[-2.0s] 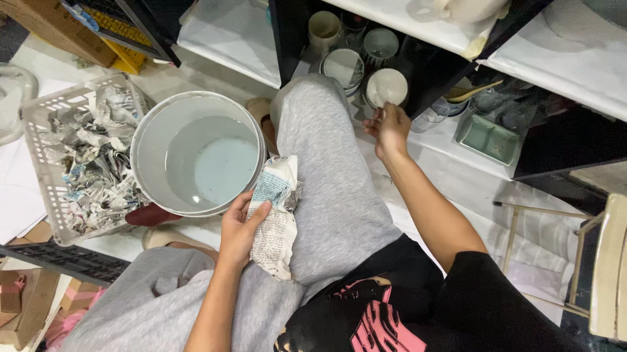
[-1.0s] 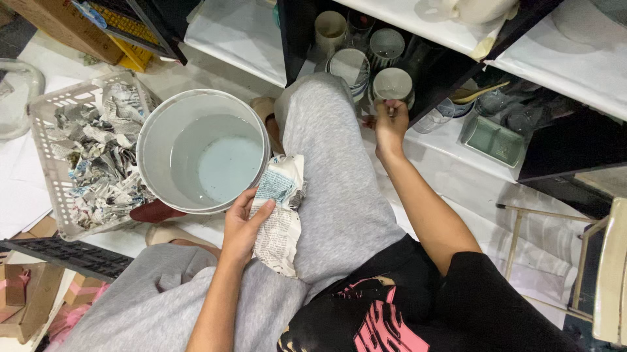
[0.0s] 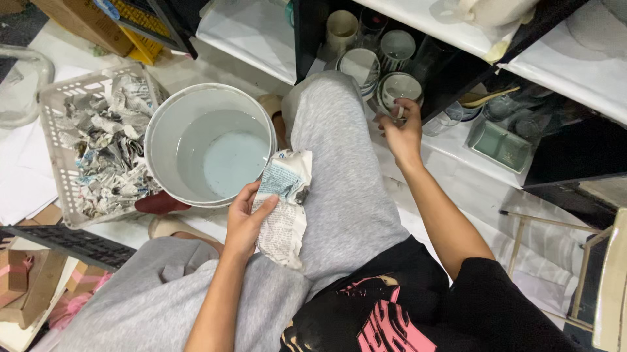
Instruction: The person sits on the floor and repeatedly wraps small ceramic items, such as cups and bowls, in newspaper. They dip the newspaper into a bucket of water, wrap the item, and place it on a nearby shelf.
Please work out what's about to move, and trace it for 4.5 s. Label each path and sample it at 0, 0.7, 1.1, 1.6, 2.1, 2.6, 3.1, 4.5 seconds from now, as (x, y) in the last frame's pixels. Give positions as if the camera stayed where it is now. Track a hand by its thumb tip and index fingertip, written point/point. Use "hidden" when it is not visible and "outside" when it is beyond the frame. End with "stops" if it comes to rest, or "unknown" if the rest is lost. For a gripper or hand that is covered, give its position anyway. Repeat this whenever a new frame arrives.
crumpled newspaper sheet: (284, 205) (261, 184) (258, 182) (267, 192) (263, 204) (257, 197) (250, 197) (258, 192)
left hand: (274, 198)/(270, 182) (250, 190)/(247, 176) (244, 194)/(235, 169) (243, 198)/(244, 174) (229, 193)/(227, 162) (260, 205)/(258, 187) (244, 196)/(242, 183) (258, 205)/(260, 175)
right hand: (382, 115)/(398, 100) (377, 128)/(398, 99) (273, 203)/(264, 166) (273, 182)/(269, 151) (284, 184)/(275, 185) (293, 181)/(272, 179) (271, 208)/(244, 166) (255, 211)/(242, 163)

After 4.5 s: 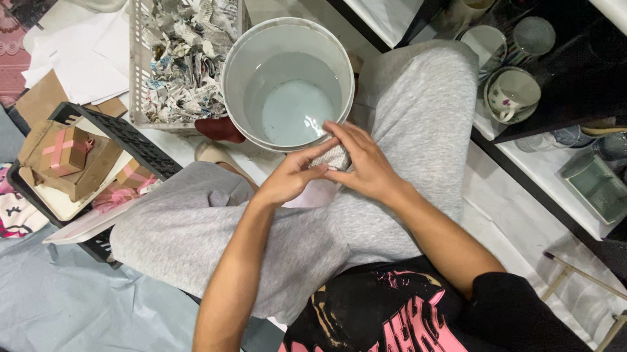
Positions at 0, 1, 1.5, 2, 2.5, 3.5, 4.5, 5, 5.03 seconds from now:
crumpled newspaper sheet: (331, 156) (332, 151) (326, 154) (327, 158) (325, 166) (265, 116) (202, 91) hidden hidden
left hand: (327, 169)/(337, 140) (329, 170)/(325, 116) (315, 157)/(323, 133) (268, 118)/(278, 115) (321, 137)/(318, 151) (251, 126)/(262, 134) (241, 150)/(236, 130) (244, 121)/(224, 107) (245, 119)/(224, 103)
right hand: (324, 175)/(328, 122) (336, 158)/(334, 129) (330, 162)/(326, 129) (332, 164)/(333, 128) (324, 177)/(322, 133) (273, 112)/(271, 91) (207, 107)/(199, 89) (204, 93)/(193, 77) (205, 87)/(196, 73)

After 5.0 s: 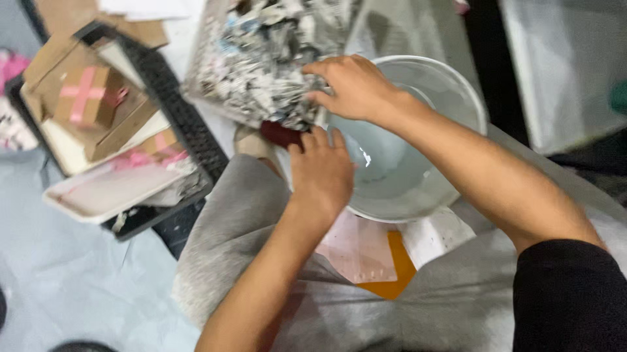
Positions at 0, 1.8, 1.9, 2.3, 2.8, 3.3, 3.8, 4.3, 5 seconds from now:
crumpled newspaper sheet: hidden hidden hidden (532, 244) (405, 301) (401, 269) (414, 276) (418, 273) (408, 270)
left hand: (353, 167)/(332, 129) (491, 186)/(509, 150) (474, 196)/(489, 161) (390, 261)/(396, 219) (393, 290)/(413, 287) (398, 266)/(395, 241) (394, 281)/(396, 249) (381, 262)/(380, 232) (373, 262)/(368, 231)

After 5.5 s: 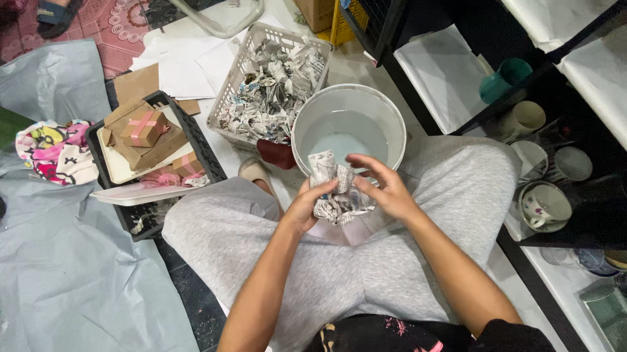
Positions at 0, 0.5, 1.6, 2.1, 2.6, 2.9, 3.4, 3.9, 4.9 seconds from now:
crumpled newspaper sheet: (338, 189) (344, 197) (344, 187) (344, 187) (344, 185) (340, 191) (344, 200) (354, 198) (342, 198)
left hand: (333, 181)/(334, 171) (334, 182)/(341, 177) (346, 191)/(343, 167) (337, 194)/(340, 170) (335, 193)/(341, 170) (342, 199)/(345, 176) (349, 209)/(353, 191) (350, 215)/(355, 195) (344, 207)/(350, 190)
right hand: (354, 182)/(349, 157) (355, 176)/(351, 173) (351, 184)/(355, 161) (352, 184)/(353, 176) (349, 185)/(349, 178) (350, 191)/(349, 180) (359, 191)/(359, 188) (382, 155)/(374, 158) (344, 219)/(351, 195)

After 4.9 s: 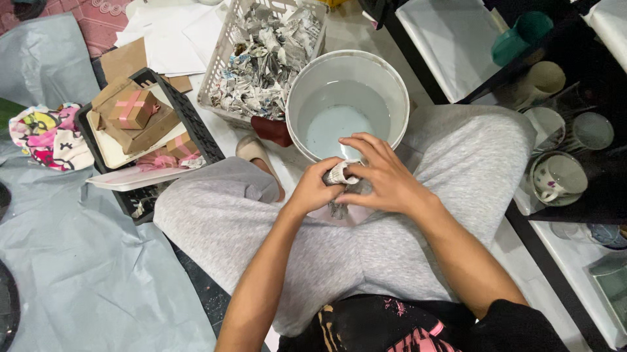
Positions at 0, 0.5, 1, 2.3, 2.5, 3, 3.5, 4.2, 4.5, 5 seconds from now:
crumpled newspaper sheet: (340, 180) (339, 177) (339, 170) (341, 176) (342, 177) (337, 175) (332, 151) (351, 164) (351, 172) (356, 173)
small clear stemmed glass: hidden hidden hidden (341, 157) (347, 159) (363, 163) (382, 169) outside outside outside
left hand: (343, 189)/(348, 171) (343, 182)/(345, 162) (336, 175)/(340, 154) (343, 180)/(346, 157) (351, 182)/(352, 160) (335, 168)/(337, 172) (322, 144)/(336, 144) (338, 153)/(346, 166) (339, 157)/(349, 168) (350, 173)/(355, 180)
right hand: (341, 203)/(349, 177) (343, 183)/(359, 174) (340, 181)/(348, 173) (349, 176)/(337, 169) (360, 161)/(359, 153) (355, 158)/(350, 152) (353, 178)/(361, 166) outside outside outside

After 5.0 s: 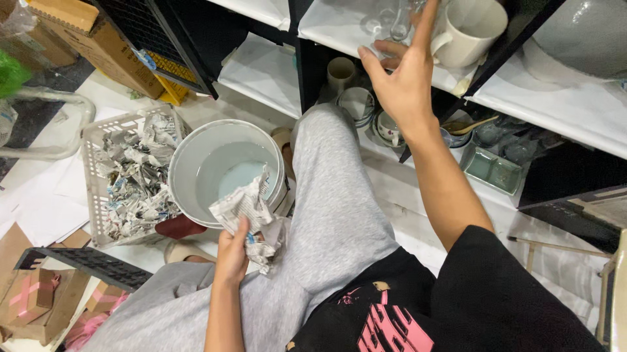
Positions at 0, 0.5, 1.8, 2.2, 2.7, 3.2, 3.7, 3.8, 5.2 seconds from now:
crumpled newspaper sheet: (251, 215) (277, 222) (294, 227) (264, 231) (266, 188) (264, 191) (264, 225) (257, 228) (234, 212)
left hand: (244, 218)/(254, 220) (279, 242)/(279, 220) (304, 248)/(300, 224) (267, 233)/(271, 220) (260, 227)/(250, 207) (246, 221)/(246, 208) (252, 232)/(249, 211) (256, 228)/(245, 208) (224, 216)/(232, 211)
right hand: (367, 55)/outside (356, 79)/(425, 25) (343, 71)/outside (276, 230)/(246, 183) (275, 160)/(270, 158) (274, 163)/(272, 152) (266, 205)/(260, 206) (266, 217)/(261, 210) (258, 204)/(255, 212)

